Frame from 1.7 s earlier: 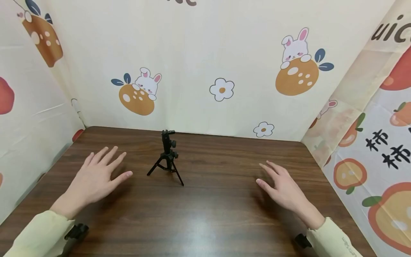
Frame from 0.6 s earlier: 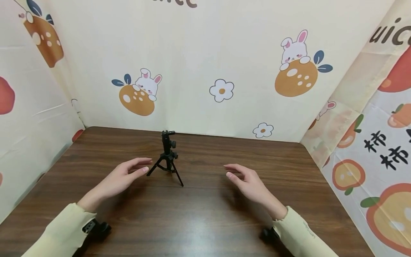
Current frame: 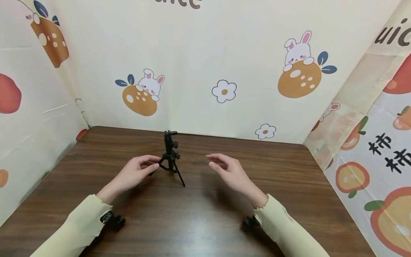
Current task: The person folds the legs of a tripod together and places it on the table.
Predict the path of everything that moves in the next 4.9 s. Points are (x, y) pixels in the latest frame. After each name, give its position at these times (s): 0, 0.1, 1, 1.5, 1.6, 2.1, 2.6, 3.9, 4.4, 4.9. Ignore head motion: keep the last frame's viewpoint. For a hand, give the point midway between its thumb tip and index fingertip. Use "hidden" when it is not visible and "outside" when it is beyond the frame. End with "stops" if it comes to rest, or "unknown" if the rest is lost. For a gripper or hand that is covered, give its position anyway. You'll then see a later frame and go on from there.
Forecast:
left hand: (159, 163) (160, 163) (161, 165) (162, 166) (161, 166) (161, 166) (162, 166) (166, 165) stops
right hand: (208, 161) (202, 157) (169, 136) (164, 137) (164, 136) (163, 136) (164, 136) (182, 164) (176, 177) (176, 177)

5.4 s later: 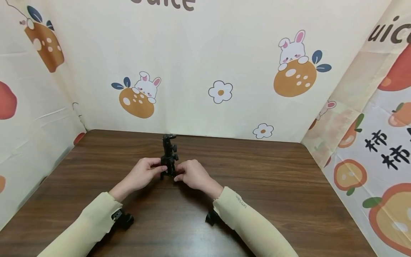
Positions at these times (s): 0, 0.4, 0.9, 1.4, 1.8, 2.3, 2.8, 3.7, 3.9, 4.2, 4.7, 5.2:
right hand: (173, 179) (173, 179) (174, 176) (174, 173) (173, 171) (178, 170) (177, 175) (174, 178) (175, 177) (175, 173) (175, 170) (175, 169)

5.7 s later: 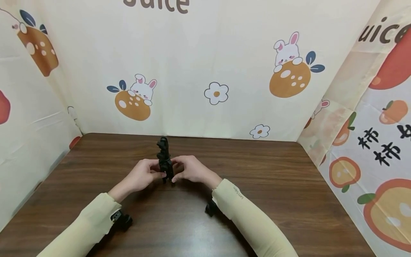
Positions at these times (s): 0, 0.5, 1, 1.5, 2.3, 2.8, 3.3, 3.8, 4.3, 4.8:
black mini tripod: (165, 160) (167, 160) (168, 158) (167, 159) (167, 159) (167, 159) (167, 159) (167, 159) (174, 160) (181, 163)
left hand: (167, 172) (164, 171) (165, 175) (164, 176) (164, 176) (165, 175) (164, 179) (163, 180) (160, 178) (159, 177)
right hand: (169, 172) (173, 174) (171, 177) (172, 179) (173, 177) (171, 171) (166, 151) (166, 146) (183, 144) (200, 149)

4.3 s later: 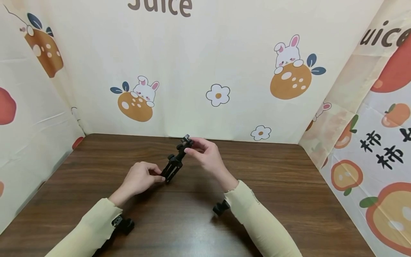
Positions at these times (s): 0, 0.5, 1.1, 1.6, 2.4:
black mini tripod: (176, 161) (182, 164) (191, 167) (201, 165) (206, 168)
left hand: (161, 179) (160, 178) (171, 170) (181, 163) (187, 165)
right hand: (185, 145) (201, 150) (214, 161) (223, 163) (226, 168)

